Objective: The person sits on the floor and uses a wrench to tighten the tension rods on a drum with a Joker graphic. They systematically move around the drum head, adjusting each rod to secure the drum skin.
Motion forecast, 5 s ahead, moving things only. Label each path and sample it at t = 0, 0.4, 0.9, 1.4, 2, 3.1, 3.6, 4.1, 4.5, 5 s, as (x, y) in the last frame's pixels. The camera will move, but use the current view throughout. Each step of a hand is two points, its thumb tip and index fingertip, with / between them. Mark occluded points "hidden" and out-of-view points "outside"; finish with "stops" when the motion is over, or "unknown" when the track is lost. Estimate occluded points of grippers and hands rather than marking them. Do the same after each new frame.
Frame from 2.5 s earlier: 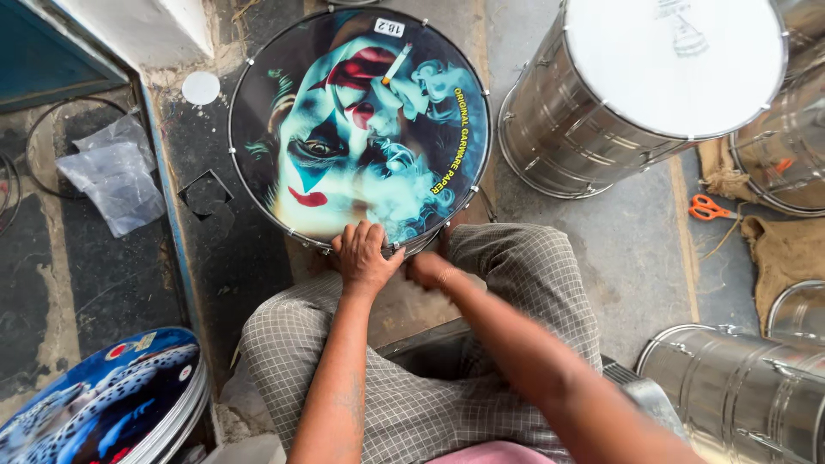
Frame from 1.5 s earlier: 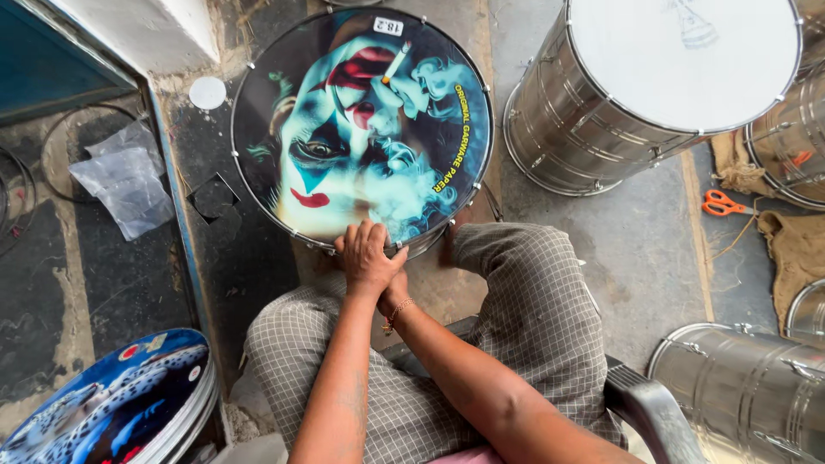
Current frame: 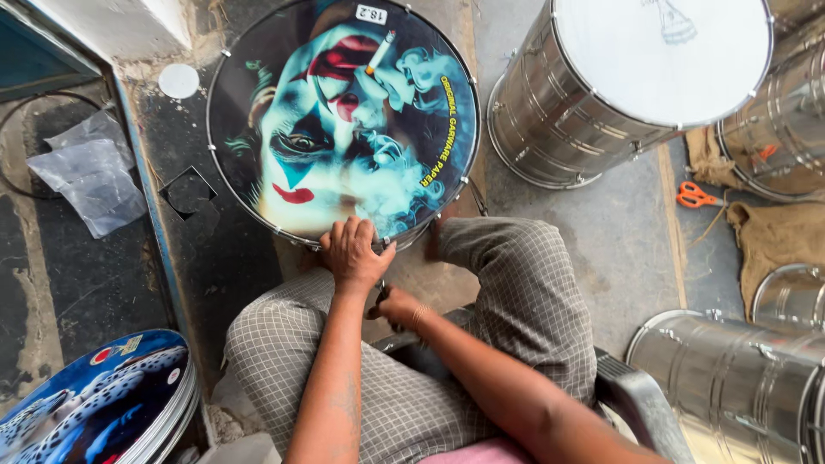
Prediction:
small metal wrench: (380, 295) (376, 292) (389, 272) (401, 253) hidden (383, 278) hidden hidden hidden (394, 253)
right hand: (370, 299)/(377, 295) (371, 276)/(368, 275) (362, 261)/(357, 260) (405, 264)/(405, 256) (361, 255)/(353, 252) (379, 280)/(373, 289) (360, 250)/(351, 246) (366, 251)/(358, 245) (361, 266)/(361, 263) (400, 267)/(396, 260)

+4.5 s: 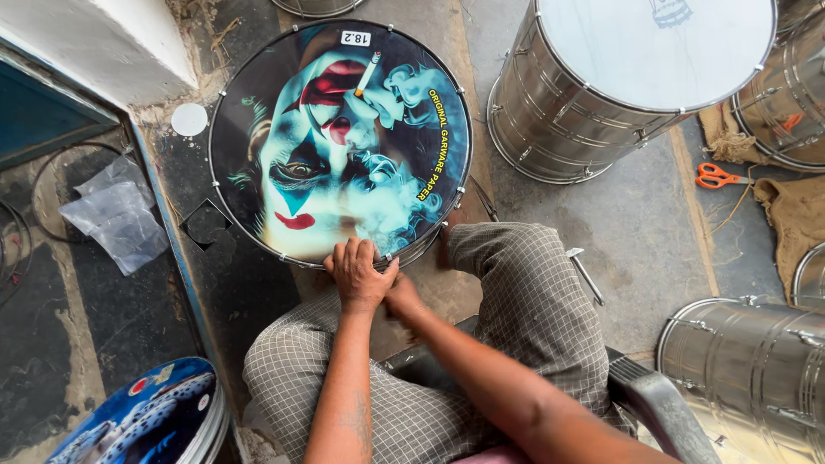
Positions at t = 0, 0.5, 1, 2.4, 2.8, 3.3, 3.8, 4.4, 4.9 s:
small metal wrench: hidden (407, 266) hidden (422, 266) hidden hidden hidden (453, 190) (485, 145)
left hand: (395, 260)/(374, 256) (397, 258)/(375, 254) (395, 255)/(373, 251) (397, 256)/(376, 251) (398, 255)/(376, 251) (398, 257)/(376, 254) (399, 257)/(378, 253) (401, 250)/(359, 214) (341, 256)/(328, 260)
right hand: (373, 284)/(373, 281) (413, 281)/(410, 274) (377, 275)/(371, 277) (424, 275)/(432, 276) (378, 281)/(373, 286) (374, 260)/(365, 263) (412, 280)/(410, 276) (443, 209)/(445, 201) (462, 152)/(475, 156)

